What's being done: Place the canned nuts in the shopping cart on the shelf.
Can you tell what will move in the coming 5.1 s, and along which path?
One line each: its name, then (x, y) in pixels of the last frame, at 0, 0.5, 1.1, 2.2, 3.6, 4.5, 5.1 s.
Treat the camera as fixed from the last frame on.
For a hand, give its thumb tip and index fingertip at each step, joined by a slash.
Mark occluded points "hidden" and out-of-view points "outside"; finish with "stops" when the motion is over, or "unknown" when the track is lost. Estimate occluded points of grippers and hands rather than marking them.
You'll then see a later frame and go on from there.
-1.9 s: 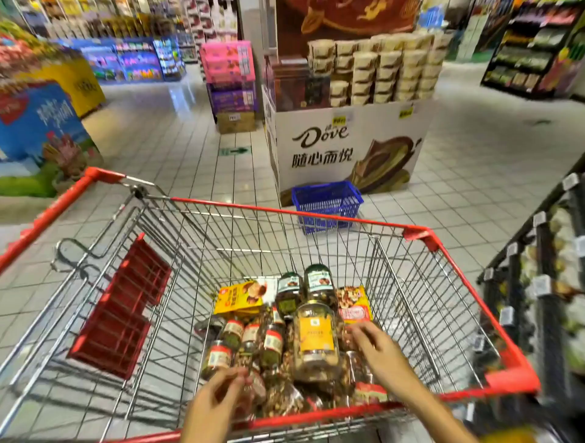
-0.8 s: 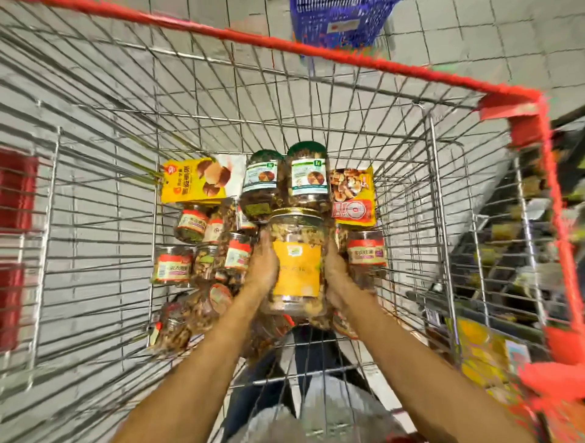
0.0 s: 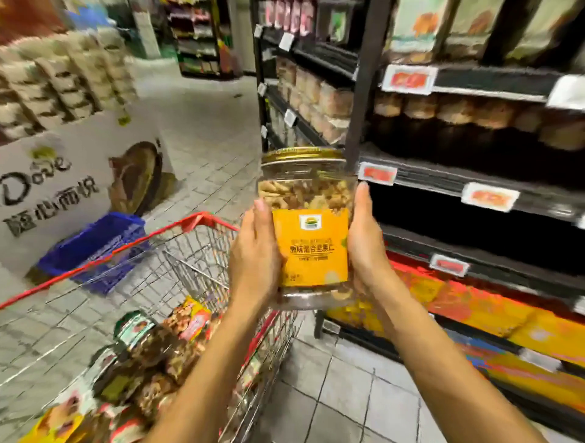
large gold-lidded nut jar with yellow label: (308, 230) outside outside outside outside hidden hidden
left hand: (265, 195)/(290, 211) outside/(565, 171) outside outside outside outside (69, 381)/(83, 375)
right hand: (362, 182)/(319, 190) outside outside outside outside (263, 367)/(253, 382) (147, 298)/(157, 311)

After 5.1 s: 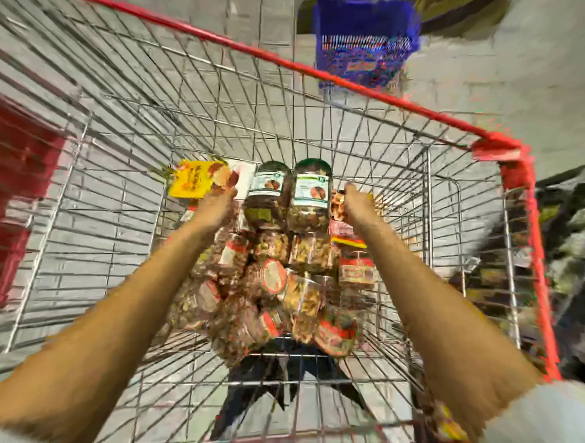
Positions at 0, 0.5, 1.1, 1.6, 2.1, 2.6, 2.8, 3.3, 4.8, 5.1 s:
green-lidded mixed nut jar: (269, 194) (271, 192) (265, 189) (325, 139) hidden hidden hidden hidden hidden hidden
green-lidded mixed nut jar: (311, 195) (312, 193) (320, 194) (466, 197) hidden hidden hidden hidden hidden hidden
left hand: (234, 189)/(245, 197) (272, 174)/(254, 187) (262, 184)/(265, 191) (297, 124)/(327, 165) unknown
right hand: (349, 182)/(340, 199) (312, 171)/(312, 196) (332, 184)/(317, 199) (560, 202)/(456, 186) unknown

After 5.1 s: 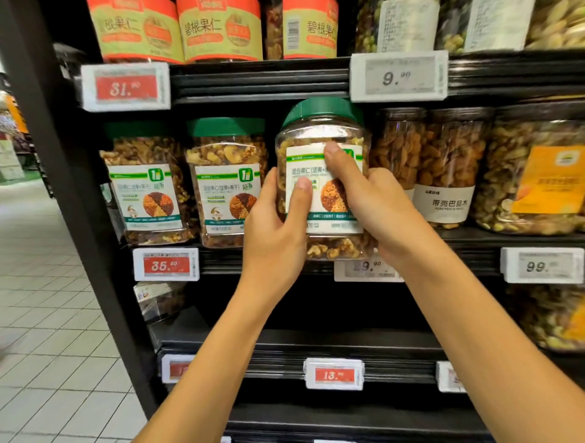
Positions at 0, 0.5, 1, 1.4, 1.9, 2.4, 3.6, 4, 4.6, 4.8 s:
green-lidded mixed nut jar: (229, 183) (229, 183) (229, 183) (229, 183) (226, 175) (206, 198) hidden hidden hidden hidden
green-lidded mixed nut jar: (324, 178) (326, 168) (318, 177) (306, 176) (307, 178) (307, 178) hidden hidden hidden hidden
left hand: (306, 178)/(307, 167) (309, 154)/(306, 157) (315, 231)/(292, 194) (302, 242)/(283, 204) (229, 247)/(219, 211) (178, 325)/(196, 315) unknown
right hand: (320, 148)/(306, 183) (328, 132)/(315, 164) (358, 166)/(338, 200) (346, 179)/(328, 186) (231, 231)/(241, 220) (248, 308)/(225, 310) outside unknown

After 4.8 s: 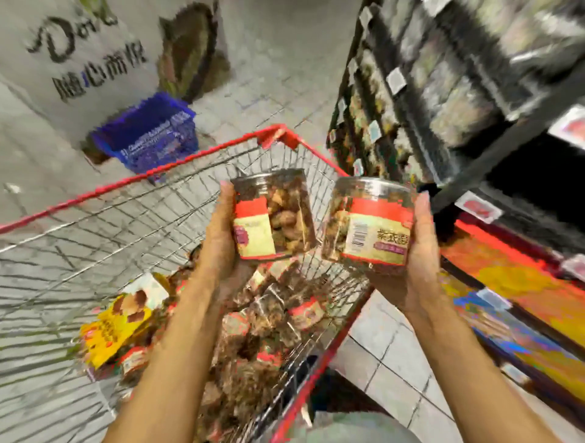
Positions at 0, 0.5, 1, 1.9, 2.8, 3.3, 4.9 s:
small cashew can with red and cream label: (272, 216) (583, 225) (543, 193) (570, 190) (535, 195) (533, 193) hidden
small cashew can with red and cream label: (370, 224) outside outside outside (560, 158) (570, 164) hidden
left hand: (250, 186)/(301, 204) (581, 177)/outside (542, 163)/(552, 182) (573, 193)/(581, 185) (532, 172)/(541, 159) (529, 170)/(545, 162) unknown
right hand: (428, 203)/(364, 197) outside outside outside outside/(577, 158) (579, 181)/(571, 170) (222, 327)/(222, 343)

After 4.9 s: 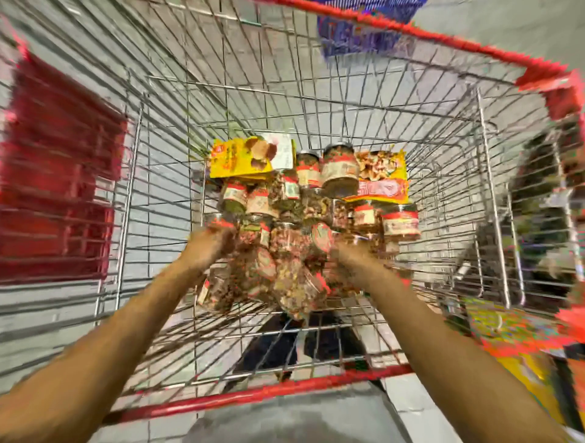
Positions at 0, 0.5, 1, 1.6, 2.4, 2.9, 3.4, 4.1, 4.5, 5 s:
small cashew can with red and cream label: (255, 268) (257, 255) (272, 194) outside outside outside outside outside outside outside
small cashew can with red and cream label: (315, 237) (314, 238) (346, 197) outside outside outside outside outside outside outside
right hand: (327, 236)/(317, 248) (297, 230)/(321, 251) (346, 193)/(337, 198) unknown

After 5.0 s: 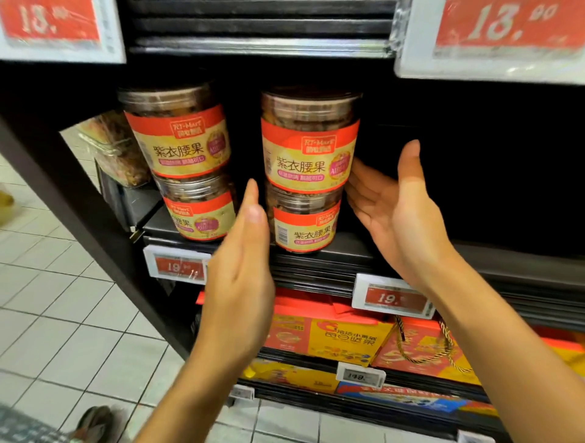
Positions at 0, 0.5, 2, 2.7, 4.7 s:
small cashew can with red and cream label: (304, 217) (289, 216) (266, 208) (259, 206) hidden
small cashew can with red and cream label: (310, 140) (290, 141) (269, 141) (254, 140) hidden
left hand: (247, 179)/(251, 168) (219, 168)/(244, 154) (220, 205)/(239, 183) (218, 191)/(228, 180) outside
right hand: (395, 147)/(335, 154) (371, 154)/(326, 151) (332, 171)/(313, 178) (316, 179)/(295, 178) outside

